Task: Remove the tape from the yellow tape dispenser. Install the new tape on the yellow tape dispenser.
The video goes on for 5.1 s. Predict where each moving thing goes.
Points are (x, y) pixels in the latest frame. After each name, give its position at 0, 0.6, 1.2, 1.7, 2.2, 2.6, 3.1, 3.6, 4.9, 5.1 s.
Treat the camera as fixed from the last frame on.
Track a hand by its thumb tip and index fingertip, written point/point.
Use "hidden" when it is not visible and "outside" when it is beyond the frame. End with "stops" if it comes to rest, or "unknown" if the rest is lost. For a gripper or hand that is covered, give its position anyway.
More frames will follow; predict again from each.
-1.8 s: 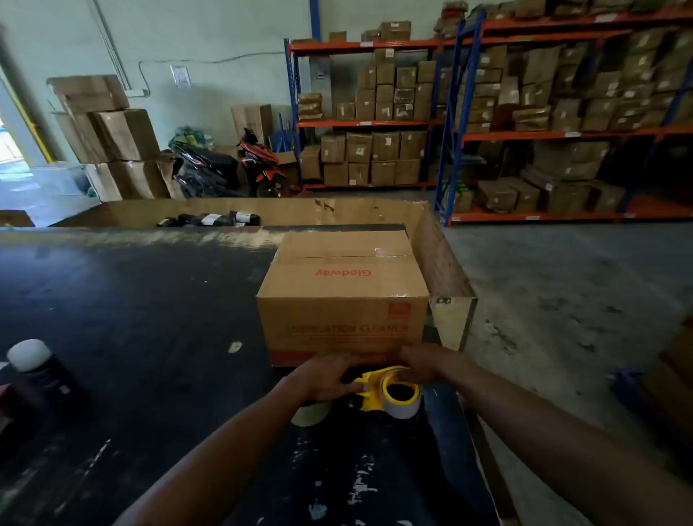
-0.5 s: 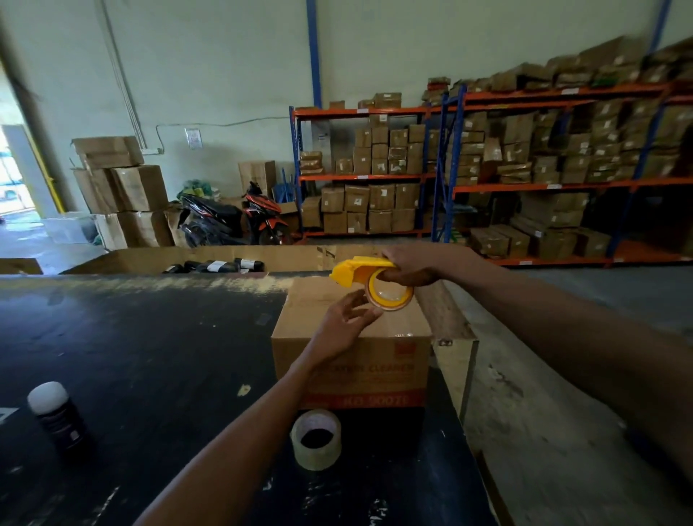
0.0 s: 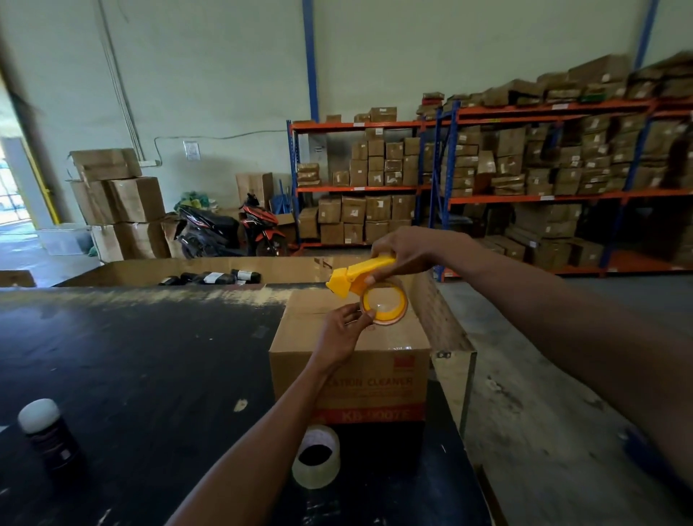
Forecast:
yellow tape dispenser: (368, 285) (371, 281) (379, 287) (378, 301) (368, 306) (356, 310) (359, 302) (361, 298) (363, 293) (362, 290)
empty white tape core: (384, 304) (391, 299) (411, 431) (407, 448) stops
full roll of clear tape: (316, 457) (316, 457) (316, 457) (316, 457) (325, 462) (315, 451) (350, 384) (376, 320) (374, 308) (373, 306)
left hand: (372, 311)/(371, 306) (380, 310)/(374, 307) (399, 424)/(395, 428) (388, 435)/(381, 454) (356, 417)/(344, 414) (330, 481)/(310, 423) (366, 421)/(337, 364) (396, 344)/(349, 297) (351, 332)/(346, 316) (345, 328)/(346, 319)
right hand: (366, 277)/(373, 257) (367, 265)/(384, 256) (374, 267)/(393, 265) (371, 281)/(387, 273) (360, 285)/(382, 280) (347, 290)/(374, 284) (351, 283)/(378, 276) (361, 274)/(388, 279) (381, 298)/(370, 288) (382, 298)/(367, 285)

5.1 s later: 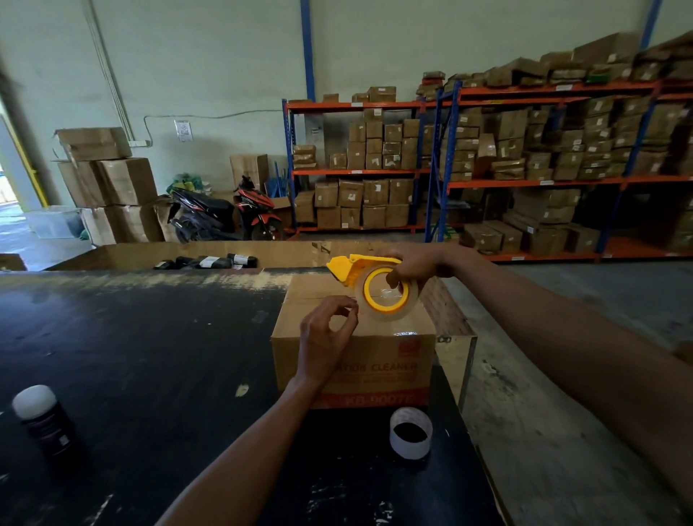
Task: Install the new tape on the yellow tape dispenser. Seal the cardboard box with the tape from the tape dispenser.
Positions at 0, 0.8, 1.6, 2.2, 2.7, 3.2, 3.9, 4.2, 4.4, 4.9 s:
yellow tape dispenser: (368, 274) (394, 281) (415, 278) (411, 276) (402, 297) (393, 293) (390, 295) (391, 292) (391, 292) (392, 302)
full roll of clear tape: (387, 291) (412, 298) (433, 296) (422, 299) (411, 329) (410, 322) (408, 311) (406, 306) (406, 303) (407, 315)
left hand: (352, 313)/(353, 305) (360, 285)/(359, 285) (388, 285)/(394, 289) (390, 273)/(398, 275) (395, 270)/(394, 273) (395, 276)/(394, 278) (392, 288)/(394, 281) (384, 278)/(383, 278) (381, 294)/(386, 298) (382, 296)/(388, 289)
right hand: (389, 283)/(373, 269) (406, 285)/(400, 277) (423, 281)/(404, 243) (414, 281)/(419, 249) (398, 298)/(406, 276) (385, 292)/(401, 288) (383, 286)/(400, 283) (385, 280)/(402, 271) (388, 277)/(406, 268) (388, 286)/(405, 283)

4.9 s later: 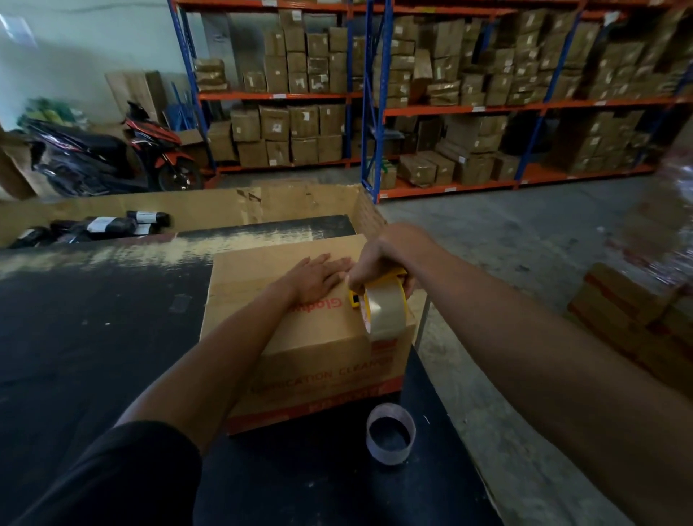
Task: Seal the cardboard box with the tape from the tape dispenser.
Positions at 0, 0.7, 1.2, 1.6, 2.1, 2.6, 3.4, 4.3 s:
yellow tape dispenser: (363, 296) (373, 309) (375, 329) (378, 340) (383, 363) (372, 397) (294, 443) (265, 456)
full roll of clear tape: (382, 309) (396, 324) (399, 345) (401, 355) (409, 394) (402, 419) (319, 455) (288, 469)
left hand: (340, 274)/(346, 262) (351, 280)/(356, 264) (362, 296)/(364, 271) (371, 308)/(369, 272) (378, 299)/(361, 269) (378, 298)/(362, 269) (246, 306)/(239, 286) (246, 308)/(239, 290)
right hand: (356, 276)/(377, 266) (367, 290)/(393, 265) (371, 310)/(394, 289) (368, 321)/(392, 302) (380, 353)/(396, 340) (382, 399)/(382, 392) (310, 436)/(295, 421) (279, 454)/(272, 435)

